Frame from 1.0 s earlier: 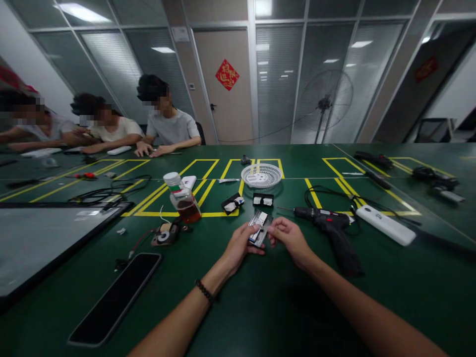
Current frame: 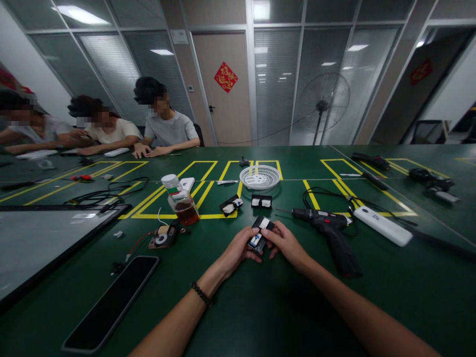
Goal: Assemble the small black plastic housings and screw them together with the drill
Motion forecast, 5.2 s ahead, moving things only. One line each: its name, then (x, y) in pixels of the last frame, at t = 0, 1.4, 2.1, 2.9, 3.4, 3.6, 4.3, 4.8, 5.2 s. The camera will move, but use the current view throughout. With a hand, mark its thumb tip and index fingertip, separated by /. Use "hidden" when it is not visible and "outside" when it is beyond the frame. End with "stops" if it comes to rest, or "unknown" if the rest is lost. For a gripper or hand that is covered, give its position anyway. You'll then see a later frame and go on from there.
black plastic housing with white insert: (260, 236) (259, 232) (262, 230) (262, 230) (262, 230) (262, 226) (283, 197) hidden hidden
left hand: (256, 230)/(264, 232) (258, 229)/(261, 228) (261, 231)/(263, 227) (261, 231)/(262, 227) (261, 231)/(260, 224) (261, 230)/(258, 220) (262, 233)/(259, 220) (259, 231)/(257, 220) (250, 223)/(251, 216)
right hand: (266, 232)/(266, 231) (266, 232)/(264, 224) (269, 231)/(268, 226) (269, 232)/(267, 225) (268, 232)/(268, 220) (268, 230)/(269, 218) (285, 200)/(284, 195) unknown

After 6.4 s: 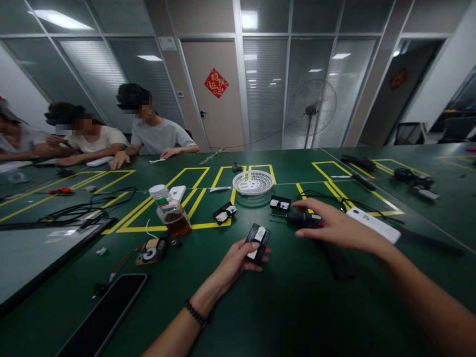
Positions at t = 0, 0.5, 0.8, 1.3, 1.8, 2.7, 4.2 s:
black plastic housing with white insert: (257, 243) (241, 234) stops
black cordless drill: (322, 227) (327, 233) (347, 216) (323, 249) (324, 250) (325, 248) (323, 254)
left hand: (257, 244)/(264, 241) (244, 234)/(247, 230) (240, 233)/(244, 230) (241, 233)/(239, 228) (245, 235)/(241, 228) (246, 234)/(241, 228) (248, 238)/(236, 227)
right hand: (307, 236)/(299, 213) (326, 244)/(329, 239) (339, 242)/(335, 229) (318, 262)/(308, 268) (322, 268)/(312, 274) (322, 265)/(313, 271) (320, 271)/(311, 277)

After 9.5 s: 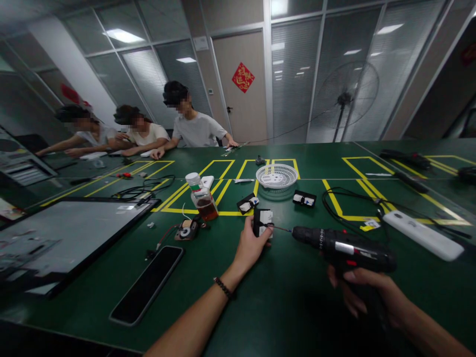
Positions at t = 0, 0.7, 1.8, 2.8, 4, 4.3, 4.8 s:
black plastic housing with white insert: (263, 222) (263, 222) (262, 222) (262, 223) (260, 221) (268, 228) (270, 234)
black cordless drill: (352, 255) (351, 255) (351, 255) (351, 255) (353, 245) (356, 241) (356, 236)
left hand: (270, 227)/(262, 218) (271, 226)/(262, 218) (270, 229)/(257, 216) (270, 229)/(257, 216) (268, 223)/(261, 218) (274, 238)/(264, 219) (275, 249)/(268, 221)
right hand: (346, 273)/(334, 280) (345, 273)/(335, 280) (344, 272)/(342, 285) (344, 272)/(342, 284) (347, 249)/(332, 252) (349, 245)/(334, 246) (350, 240)/(343, 243)

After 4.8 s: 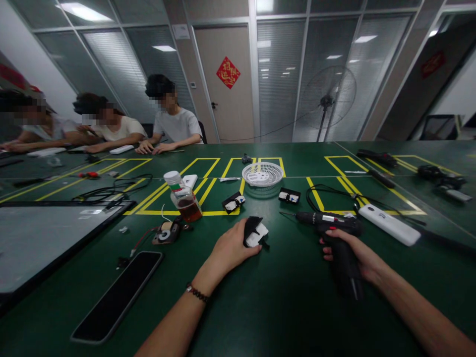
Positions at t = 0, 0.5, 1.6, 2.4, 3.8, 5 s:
black plastic housing with white insert: (255, 232) (247, 223) (250, 224) (244, 217) (256, 226) (259, 227)
small black plastic clip: (266, 246) (266, 246) (266, 246) (262, 244) (267, 229) (267, 228)
left hand: (260, 247)/(253, 220) (253, 233)/(246, 220) (258, 236)/(253, 216) (248, 221)/(249, 216) (263, 234)/(261, 224) (268, 240)/(261, 224)
right hand: (329, 234)/(324, 237) (334, 222)/(345, 229) (260, 218)/(261, 210) (265, 253)/(265, 249) (274, 231)/(271, 228) (274, 230)/(272, 228)

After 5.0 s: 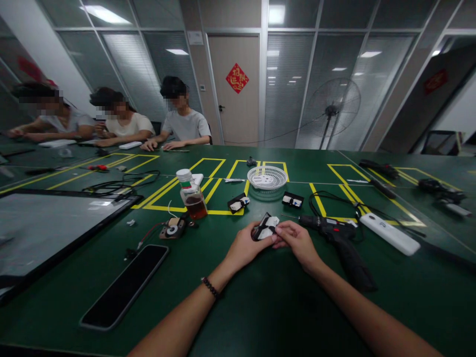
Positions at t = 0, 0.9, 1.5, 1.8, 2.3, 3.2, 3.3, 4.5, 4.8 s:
left hand: (274, 239)/(267, 224) (274, 237)/(263, 221) (275, 236)/(263, 222) (275, 237)/(263, 223) (276, 237)/(263, 224) (276, 238)/(264, 223) (276, 237)/(265, 223) (270, 226)/(272, 225) (270, 226)/(271, 225)

